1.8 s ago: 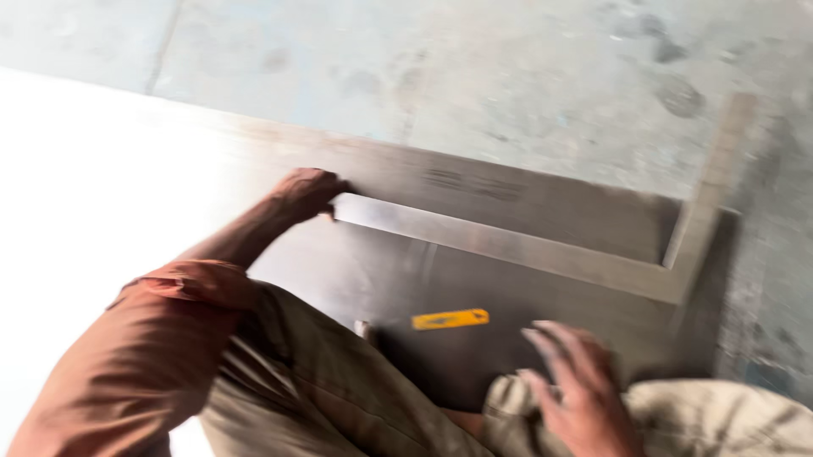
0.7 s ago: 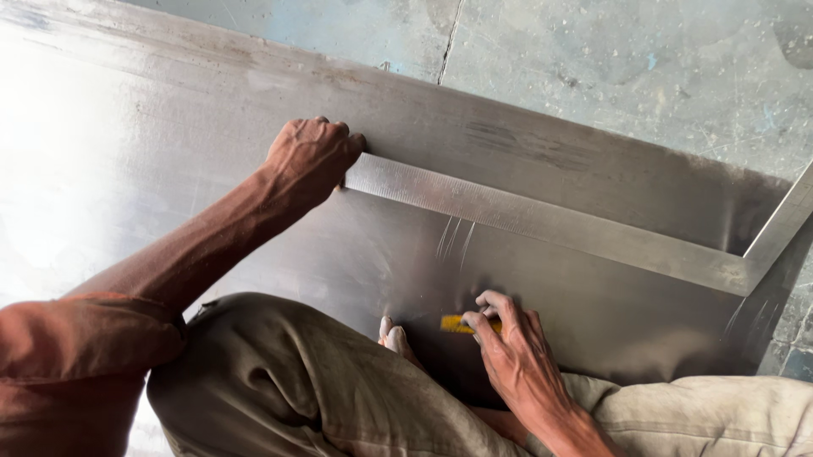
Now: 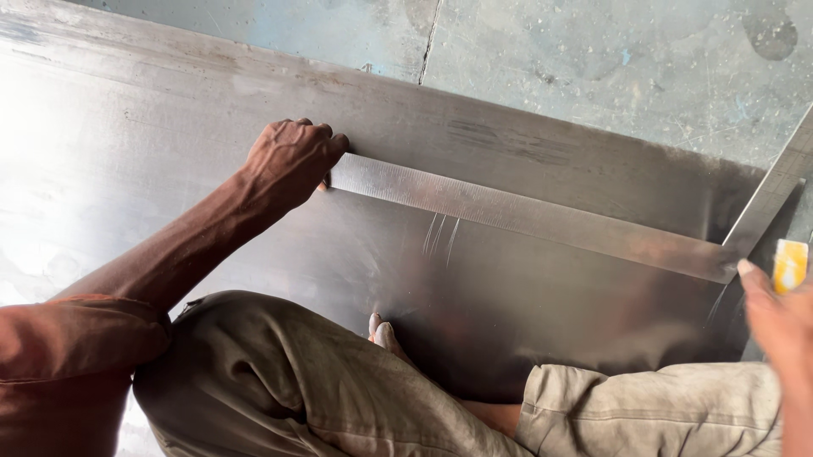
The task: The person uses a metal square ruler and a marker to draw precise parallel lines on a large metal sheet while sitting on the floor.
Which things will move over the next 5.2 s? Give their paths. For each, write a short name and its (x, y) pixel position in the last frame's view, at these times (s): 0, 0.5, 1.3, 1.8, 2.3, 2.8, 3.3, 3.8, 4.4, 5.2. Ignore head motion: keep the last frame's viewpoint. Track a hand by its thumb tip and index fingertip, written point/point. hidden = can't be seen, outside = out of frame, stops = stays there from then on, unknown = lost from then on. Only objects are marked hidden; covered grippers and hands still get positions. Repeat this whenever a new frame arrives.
L-shaped steel square ruler: (561, 223) (549, 223) (516, 337) (561, 281) (363, 145) (245, 136) (229, 143) (262, 178) (274, 199) (264, 202)
small flat yellow marking blade: (789, 269) hidden hidden hidden hidden (417, 77) (439, 111) (429, 247) (341, 302) (450, 222)
left hand: (324, 161)/(327, 155) (314, 160)/(316, 158) (253, 263)/(266, 229) (256, 215)/(275, 185) (369, 323)/(359, 297) (354, 326)/(352, 298) (188, 171)/(213, 126) (215, 187)/(246, 147) (218, 210)/(248, 170) (218, 219)/(249, 178)
right hand: (752, 313)/(757, 313) (631, 294)/(636, 288) outside/(234, 450) (634, 275)/(646, 267) (551, 143)/(566, 124) (397, 113)/(421, 95) (424, 138)/(455, 108) (432, 274)/(432, 249) (330, 322)/(332, 302) (439, 236)/(450, 226)

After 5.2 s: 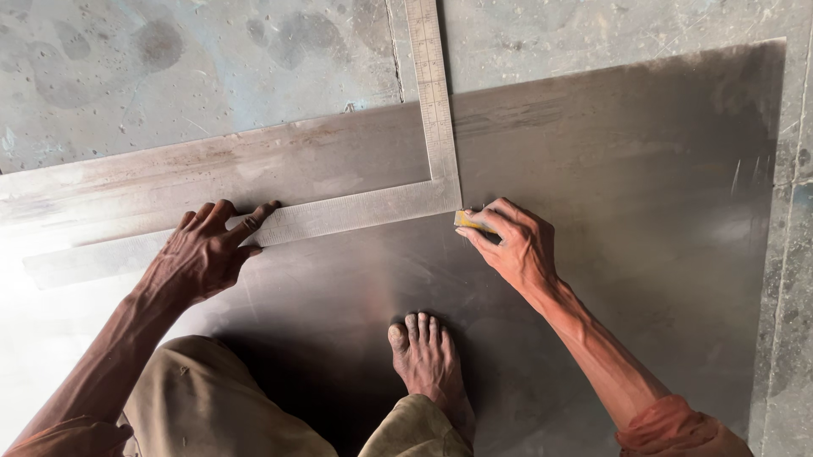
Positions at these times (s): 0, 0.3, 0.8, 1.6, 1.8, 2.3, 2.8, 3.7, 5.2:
L-shaped steel square ruler: (292, 222) (292, 223) (290, 215) (300, 207) (294, 211) (299, 213) (298, 208) (289, 207) (296, 201)
small flat yellow marking blade: (475, 222) (473, 223) (474, 224) (473, 283) (474, 238) (464, 224) (453, 292) (453, 232) (446, 219)
left hand: (257, 249)/(272, 204) (256, 249)/(269, 206) (254, 240)/(266, 197) (256, 231)/(269, 191) (256, 236)/(267, 192) (260, 239)/(274, 195) (257, 234)/(269, 191) (248, 235)/(261, 189) (257, 227)/(268, 184)
right hand: (463, 228)/(471, 217) (459, 236)/(472, 231) (463, 228)/(464, 216) (469, 292)/(469, 273) (475, 239)/(471, 227) (453, 227)/(459, 217) (449, 289)/(452, 275) (449, 236)/(463, 233) (436, 226)/(438, 211)

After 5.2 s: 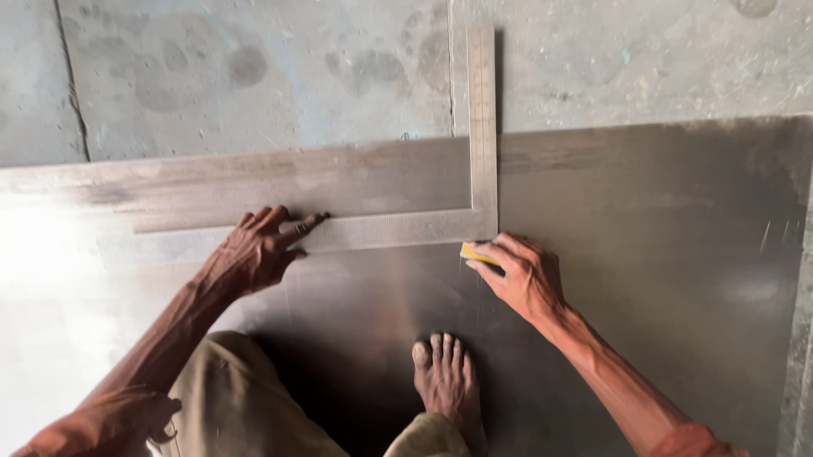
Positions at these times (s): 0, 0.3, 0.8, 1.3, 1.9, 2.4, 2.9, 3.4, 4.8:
L-shaped steel square ruler: (340, 232) (340, 227) (341, 225) (333, 227) (328, 213) (320, 225) (316, 221) (317, 216) (357, 201)
small flat yellow marking blade: (481, 255) (480, 249) (480, 251) (493, 255) (476, 306) (482, 176) (484, 170) (482, 172) (517, 139)
left hand: (303, 254)/(318, 215) (301, 249)/(316, 209) (302, 248)/(319, 208) (295, 246)/(315, 206) (289, 231)/(308, 192) (280, 244)/(297, 203) (278, 239)/(290, 200) (279, 236)/(284, 192) (176, 228)/(178, 207)
right hand: (472, 261)/(474, 247) (470, 255)/(474, 243) (473, 260)/(481, 251) (481, 260)/(485, 247) (467, 315)/(468, 303) (474, 207)/(490, 194) (472, 201)/(485, 189) (477, 213)/(494, 185) (519, 170)/(533, 142)

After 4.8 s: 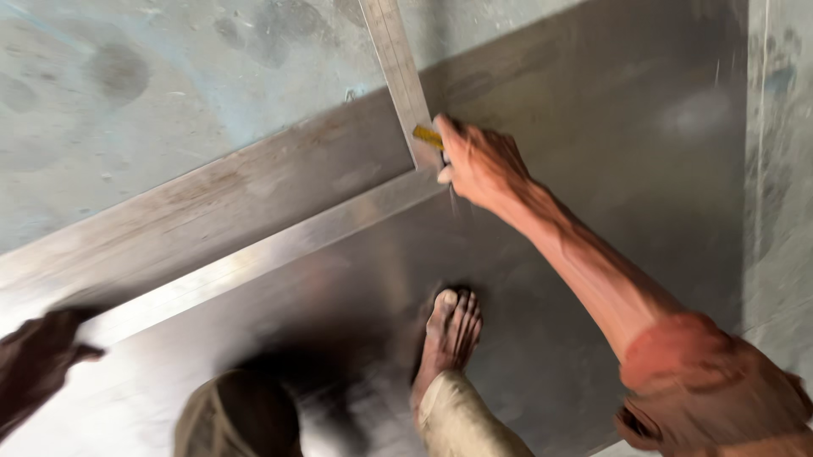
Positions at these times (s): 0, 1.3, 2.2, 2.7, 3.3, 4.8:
L-shaped steel square ruler: (280, 250) (334, 237) (314, 226) (302, 224) stops
small flat yellow marking blade: (433, 140) (343, 315) (231, 306) (246, 299) (237, 294) (214, 305)
left hand: (54, 351)/(48, 324) (100, 346)/(91, 326) (120, 323)/(106, 292) (116, 329)/(102, 300) (115, 330)/(105, 291) (96, 328)/(86, 294)
right hand: (444, 172)/(450, 140) (347, 329)/(342, 305) (222, 316)/(217, 299) (235, 308)/(229, 291) (235, 313)/(241, 297) (210, 317)/(201, 300)

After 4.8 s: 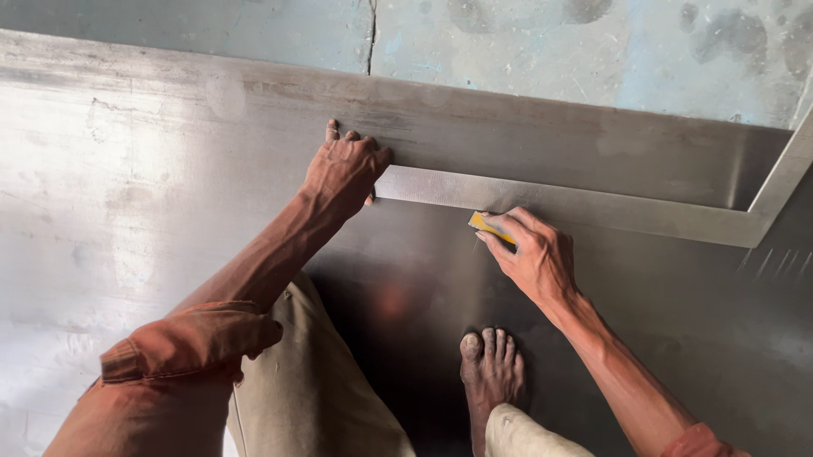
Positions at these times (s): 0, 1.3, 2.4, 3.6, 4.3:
L-shaped steel square ruler: (582, 206) (574, 207) (578, 214) (540, 258) (605, 178)
small flat yellow marking blade: (494, 228) (489, 227) (533, 262) (558, 353) outside
left hand: (367, 191)/(378, 162) (362, 191)/(371, 160) (368, 194)/(380, 171) (350, 232)/(364, 202) (407, 196)/(404, 164)
right hand: (484, 235)/(488, 219) (477, 232)/(483, 215) (517, 267)/(523, 250) (553, 350)/(567, 341) outside

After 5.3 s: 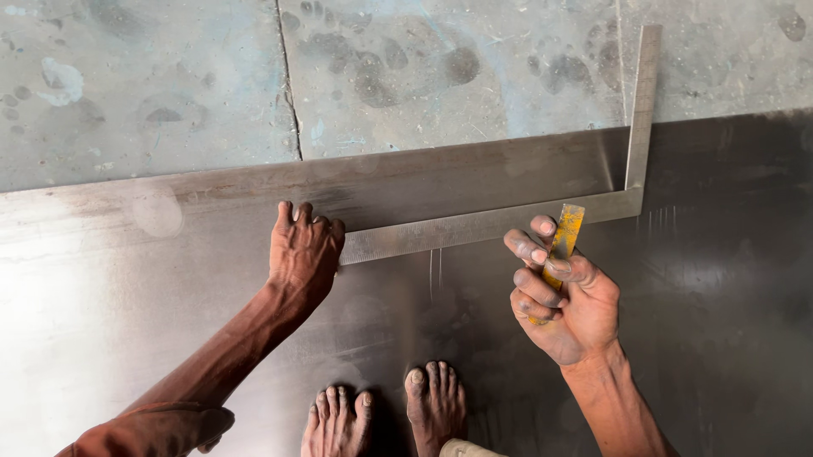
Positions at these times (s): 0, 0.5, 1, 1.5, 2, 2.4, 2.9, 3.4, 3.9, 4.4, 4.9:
L-shaped steel square ruler: (508, 222) (519, 230) (546, 229) (546, 229) (546, 229) (546, 229) (531, 220) (510, 236) (517, 227) (400, 212) (298, 198)
small flat yellow marking blade: (558, 258) (544, 282) (544, 279) (542, 284) (543, 278) (544, 280) (622, 221) (671, 166) (671, 166) (579, 150) (463, 154)
left hand: (328, 262)/(325, 232) (372, 260)/(383, 217) (497, 278)/(505, 259) (491, 295)/(496, 270) (496, 292)/(493, 266) (498, 280)/(502, 262) (434, 258)/(430, 225) (359, 277)/(355, 246) (363, 273)/(355, 237) (309, 243)/(299, 212) (167, 226)/(169, 189)
right hand: (559, 264)/(554, 241) (539, 279)/(539, 262) (536, 277)/(536, 266) (530, 283)/(530, 274) (529, 277)/(531, 267) (541, 278)/(541, 264) (602, 223)/(602, 207) (655, 187)/(674, 177) (650, 187)/(669, 177) (559, 175)/(571, 162) (443, 179)/(450, 159)

